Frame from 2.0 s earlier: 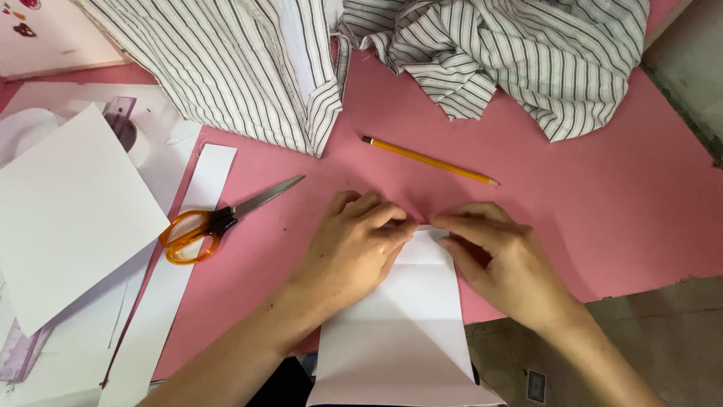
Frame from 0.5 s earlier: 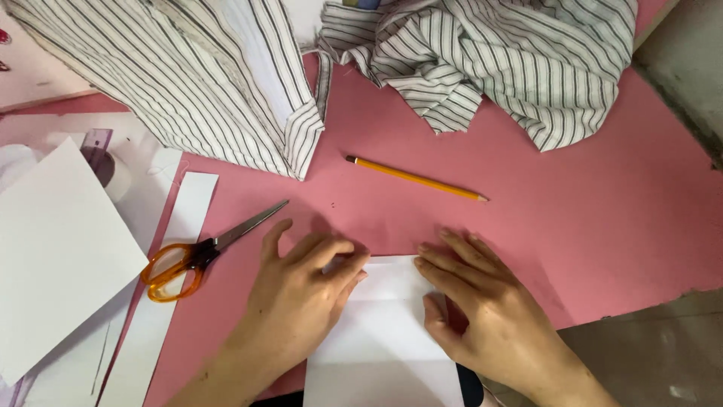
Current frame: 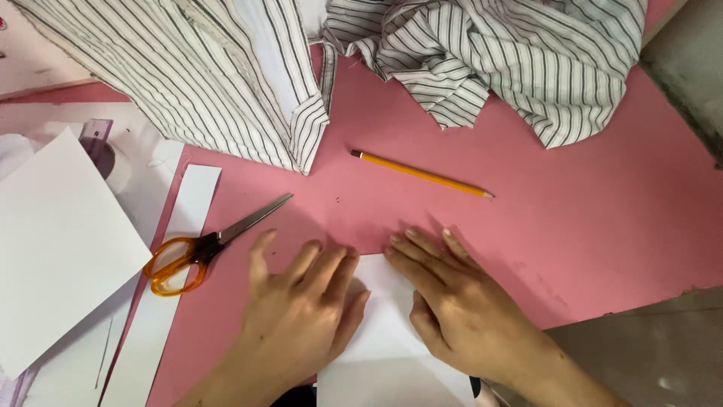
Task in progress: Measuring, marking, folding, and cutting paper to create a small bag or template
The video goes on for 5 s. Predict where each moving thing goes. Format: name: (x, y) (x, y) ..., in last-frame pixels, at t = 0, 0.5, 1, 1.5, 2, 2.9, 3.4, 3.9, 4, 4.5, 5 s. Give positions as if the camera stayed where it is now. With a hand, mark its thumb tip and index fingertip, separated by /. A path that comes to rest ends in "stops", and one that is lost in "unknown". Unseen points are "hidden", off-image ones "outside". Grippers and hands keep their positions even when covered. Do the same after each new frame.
creased white paper template: (386, 337) (382, 339) (384, 343) (387, 341) (404, 353) (403, 345) (403, 342) (407, 349) (406, 350) (408, 348) (379, 345)
left hand: (363, 285)/(350, 261) (337, 289)/(308, 266) (371, 325)/(336, 253) (365, 306)/(322, 238) (420, 308)/(420, 251) (414, 272)/(417, 256) (408, 261)/(434, 258) (419, 281)/(430, 251) (421, 283)/(428, 250) (393, 307)/(393, 295) (361, 406)/(366, 302)
right hand: (416, 300)/(389, 250) (417, 301)/(387, 249) (411, 304)/(389, 252) (434, 316)/(427, 269) (430, 317)/(453, 259) (433, 307)/(423, 275) (436, 306)/(448, 265) (439, 307)/(457, 263) (437, 307)/(454, 252) (436, 318)/(442, 251) (428, 306)/(439, 243)

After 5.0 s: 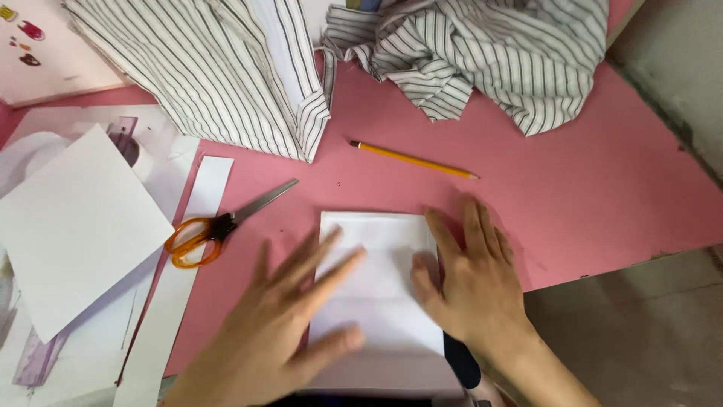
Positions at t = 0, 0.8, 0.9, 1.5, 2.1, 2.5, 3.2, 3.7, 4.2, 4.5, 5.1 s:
creased white paper template: (378, 300) (351, 243) (349, 242) (348, 237) (344, 237) (345, 239) (343, 223) (351, 229) (343, 240) (345, 242) (345, 230)
left hand: (363, 333)/(366, 248) (370, 326)/(359, 308) (365, 327)/(352, 320) (362, 317)/(358, 319) (363, 320)/(359, 317) (359, 320)/(357, 320) (384, 314)/(369, 293) (362, 326)/(355, 303) (314, 337)/(311, 319) (291, 344)/(311, 319) (366, 331)/(354, 310)
right hand: (421, 265)/(430, 210) (401, 335)/(401, 316) (406, 329)/(411, 320) (406, 310)/(406, 308) (419, 300)/(424, 307) (422, 301)/(425, 302) (421, 300)/(426, 301) (397, 314)/(429, 288) (413, 310)/(431, 295) (415, 313)/(432, 293) (417, 312)/(431, 278)

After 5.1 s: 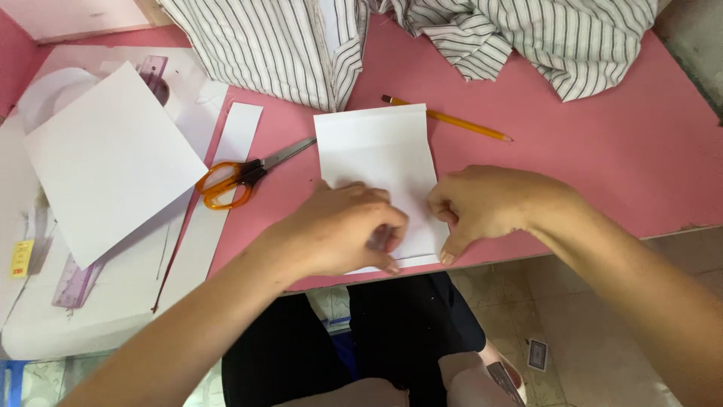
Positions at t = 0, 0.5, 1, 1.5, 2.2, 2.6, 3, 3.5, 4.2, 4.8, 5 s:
creased white paper template: (378, 179) (373, 194) (386, 207) (375, 164) (407, 142) (409, 152) (385, 149) (385, 149) (377, 158) (373, 155) (368, 150)
left hand: (395, 276)/(385, 256) (344, 283)/(344, 256) (354, 297)/(379, 292) (294, 188)/(299, 171) (371, 197)/(354, 196) (383, 204)/(340, 197) (363, 197)/(327, 182) (334, 210)/(338, 161) (320, 184)/(291, 218) (321, 181)/(293, 218) (324, 181)/(309, 215)
right hand: (444, 264)/(461, 232) (442, 271)/(450, 239) (418, 158)/(447, 93) (452, 111)/(467, 113) (423, 171)/(419, 171) (452, 173)/(444, 126) (429, 176)/(412, 156) (426, 164)/(433, 176) (414, 174)/(428, 192) (415, 175)/(429, 198) (421, 164)/(432, 178)

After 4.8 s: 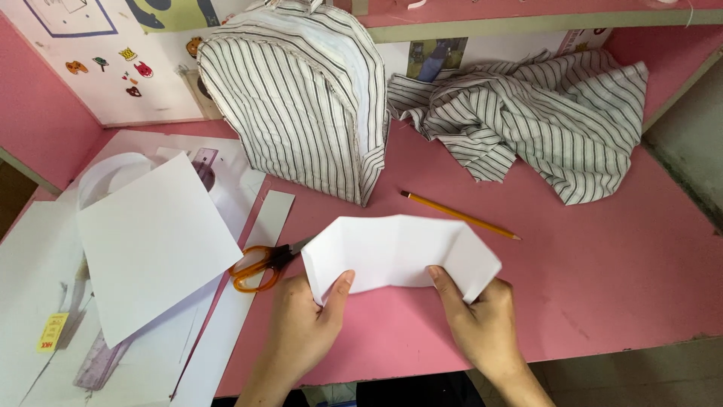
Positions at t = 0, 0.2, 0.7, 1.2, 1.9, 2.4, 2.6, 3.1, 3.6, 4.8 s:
creased white paper template: (398, 253) (393, 250) (250, 233) (183, 239) (333, 195) (341, 197) (344, 204) (346, 208) (347, 214) (361, 277)
orange-handled scissors: (284, 254) (284, 254) (302, 261) (322, 267) (508, 297) (466, 291) (466, 288) (460, 290) (456, 285) (527, 215)
left hand: (349, 276)/(322, 311) (353, 278)/(337, 309) (227, 286)/(224, 276) (156, 311)/(169, 327) (327, 251)/(341, 253) (329, 245)/(337, 247) (330, 248)/(339, 258) (331, 248)/(333, 256) (328, 256)/(325, 254) (260, 272)/(224, 221)
right hand: (435, 273)/(448, 296) (441, 265)/(450, 276) (378, 268)/(370, 259) (309, 313)/(321, 294) (525, 315)/(514, 284) (468, 321)/(451, 293) (473, 317)/(456, 282) (462, 322)/(452, 284) (454, 317)/(449, 285) (532, 239)/(530, 218)

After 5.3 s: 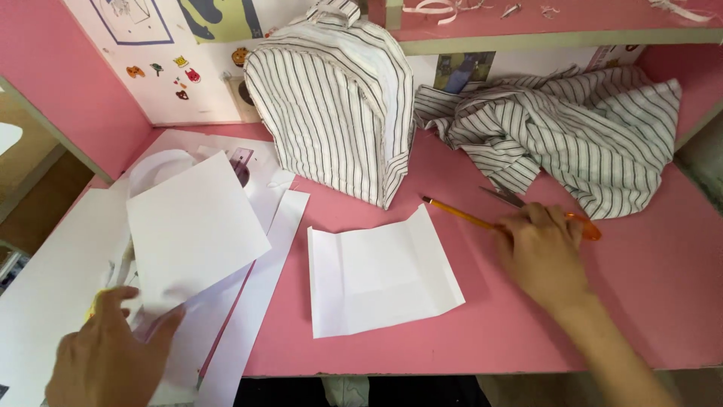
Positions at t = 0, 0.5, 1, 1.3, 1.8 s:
creased white paper template: (381, 274) (381, 274) (422, 257) (435, 254) (428, 256)
yellow pencil: (474, 220) (467, 214) (484, 214) (509, 207) (499, 213)
translucent purple ruler: (152, 322) (157, 305) (328, 269) (385, 309) (446, 304)
left hand: (181, 310)/(129, 298) (151, 319)/(137, 278) (292, 390)/(293, 291) outside/(324, 362) (475, 366)/(483, 312)
right hand: (501, 235)/(499, 227) (438, 245)/(467, 240) (483, 254)/(485, 236) (489, 251)/(500, 236) (486, 258)/(492, 222)

